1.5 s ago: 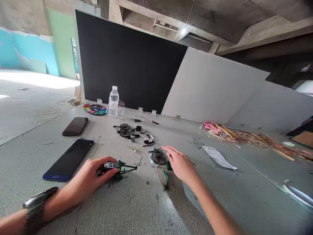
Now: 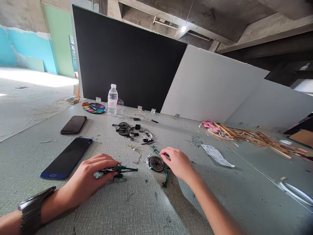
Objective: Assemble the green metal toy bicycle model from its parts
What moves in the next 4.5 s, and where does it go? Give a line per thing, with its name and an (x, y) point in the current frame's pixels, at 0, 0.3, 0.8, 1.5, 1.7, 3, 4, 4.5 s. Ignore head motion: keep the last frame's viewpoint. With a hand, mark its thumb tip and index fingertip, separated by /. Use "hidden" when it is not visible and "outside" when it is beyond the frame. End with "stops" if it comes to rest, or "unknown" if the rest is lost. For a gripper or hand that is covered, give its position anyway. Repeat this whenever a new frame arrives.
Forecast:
green toy bicycle frame with rear wheel: (116, 171) (119, 174) (123, 175) (125, 174) (125, 174) (120, 170) (112, 168) (112, 168)
green toy bicycle front fork: (156, 151) (157, 152) (158, 155) (173, 170) (172, 172) (130, 165) (124, 177) (128, 159)
curved green toy mudguard: (166, 177) (166, 177) (166, 177) (163, 183) (161, 184) (132, 171) (121, 178) (121, 170)
left hand: (115, 170)/(121, 167) (114, 174)/(124, 171) (115, 179)/(126, 179) (115, 177)/(126, 177) (115, 178)/(125, 178) (121, 184)/(123, 176) (117, 181)/(116, 188) (117, 175)/(119, 176)
right hand: (163, 154)/(160, 158) (165, 153)/(162, 156) (164, 149)/(163, 155) (167, 175)/(171, 178) (166, 182)/(169, 180) (136, 171)/(135, 174) (120, 185)/(122, 181) (127, 171)/(130, 172)

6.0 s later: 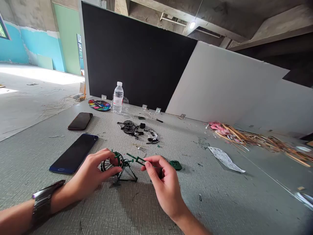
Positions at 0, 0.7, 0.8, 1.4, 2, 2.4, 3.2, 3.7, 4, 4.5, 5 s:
green toy bicycle front fork: (137, 159) (136, 164) (136, 164) (136, 164) (132, 171) (136, 166) (136, 167) (132, 168) (130, 171) (128, 177) (129, 178)
curved green toy mudguard: (118, 157) (114, 164) (114, 163) (107, 159) (114, 167) (123, 164) (127, 163) (124, 158) (123, 158) (120, 163) (117, 171)
left hand: (120, 165)/(115, 167) (120, 165)/(118, 164) (120, 165)/(119, 162) (116, 156)/(116, 161) (119, 167)/(125, 168) (119, 168)/(132, 156) (120, 170)/(124, 162) (120, 169)/(125, 155) (120, 172)/(125, 155) (120, 175)/(123, 158) (120, 177)/(119, 166)
right hand: (146, 162)/(143, 163) (144, 165)/(140, 166) (144, 166)/(140, 166) (145, 166)/(142, 167) (140, 174)/(136, 173) (145, 170)/(140, 168) (145, 172)/(140, 171) (141, 173)/(137, 172) (136, 177)/(134, 176) (128, 191)/(130, 183) (129, 188)/(131, 180)

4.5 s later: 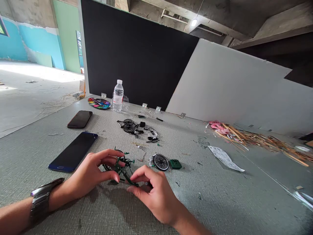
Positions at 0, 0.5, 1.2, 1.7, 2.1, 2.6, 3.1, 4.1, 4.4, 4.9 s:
green toy bicycle front fork: (127, 176) (128, 177) (132, 171) (136, 164) (128, 174) (125, 180) (136, 164) (130, 173) (132, 172) (136, 175)
curved green toy mudguard: (119, 161) (116, 170) (120, 166) (121, 171) (120, 170) (118, 175) (122, 162) (119, 172) (117, 167) (119, 173)
left hand: (119, 174)/(123, 156) (119, 176)/(118, 164) (116, 165)/(114, 166) (119, 168)/(118, 171) (120, 170)/(114, 175) (124, 178)/(118, 179) (115, 163)/(123, 160) (120, 171)/(121, 172) (122, 172)/(125, 162) (125, 177)/(126, 175)
right hand: (127, 190)/(129, 182) (128, 187)/(131, 179) (132, 177)/(131, 171) (138, 168)/(137, 167) (130, 179)/(131, 179) (123, 188)/(125, 185) (141, 169)/(139, 167) (132, 177)/(128, 170) (131, 178)/(129, 171) (130, 179)/(130, 179)

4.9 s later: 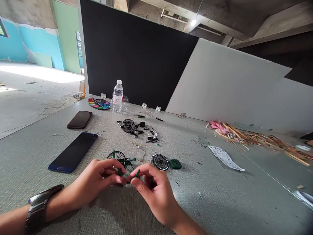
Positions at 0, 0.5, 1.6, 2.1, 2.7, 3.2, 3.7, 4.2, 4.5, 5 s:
green toy bicycle front fork: (136, 175) (127, 188) (127, 178) (127, 177) (128, 178) (126, 178) (125, 178) (124, 181) (122, 183) (121, 180)
curved green toy mudguard: (119, 172) (122, 182) (120, 180) (120, 178) (121, 178) (121, 189) (120, 188) (118, 195) (114, 196) (130, 180)
left hand: (125, 177)/(126, 175) (127, 183)/(122, 180) (128, 194)/(126, 175) (127, 189)/(128, 175) (127, 187)/(132, 172) (125, 182)/(128, 177) (126, 181)/(127, 177) (123, 186)/(123, 180) (124, 190)/(122, 180) (123, 185)/(122, 183)
right hand: (130, 179)/(130, 178) (129, 188)/(125, 193) (132, 183)/(130, 185) (133, 182)/(131, 185) (133, 185)/(131, 188) (131, 183)/(128, 184) (131, 183)/(125, 181) (132, 184)/(126, 184) (132, 184)/(126, 185) (132, 184)/(130, 179)

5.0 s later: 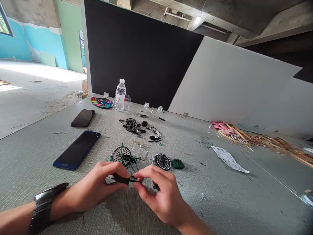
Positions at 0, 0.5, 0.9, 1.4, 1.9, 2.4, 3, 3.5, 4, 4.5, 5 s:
green toy bicycle front fork: (125, 180) (124, 180) (127, 187) (126, 193) (127, 194) stops
left hand: (126, 184)/(125, 182) (125, 182)/(129, 185) (126, 187)/(129, 191) (128, 193)/(127, 198) (127, 195)/(130, 197) (126, 194)/(128, 199) (124, 196)/(129, 200) (128, 196)/(129, 202) stops
right hand: (136, 183)/(133, 179) (134, 181)/(132, 179) (160, 153)/(156, 152) (161, 151)/(155, 151) (167, 147)/(163, 149) (168, 151)/(162, 150) (165, 153)/(159, 154) (167, 155)/(155, 151) (166, 154)/(154, 151) stops

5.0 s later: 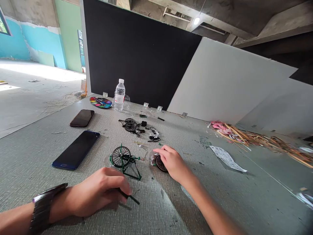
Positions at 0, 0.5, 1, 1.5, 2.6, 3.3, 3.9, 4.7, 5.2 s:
green toy bicycle front fork: (126, 195) (125, 181) (122, 178) (122, 177) (121, 179) (121, 180) (121, 179) (125, 173) (123, 180)
left hand: (127, 196)/(127, 199) (127, 183)/(127, 182) (126, 178)/(129, 178) (129, 177)/(129, 179) (122, 170)/(120, 174) (121, 176)/(124, 178) (122, 176)/(122, 181) (123, 181)/(127, 184) (121, 168)/(122, 175)
right hand: (163, 153)/(152, 151) (156, 164)/(142, 162) (147, 181)/(128, 177) (144, 182)/(128, 179) (139, 177)/(126, 172) (137, 175)/(125, 172) (136, 180)/(134, 169) (136, 175)/(135, 175) (138, 178)/(129, 174)

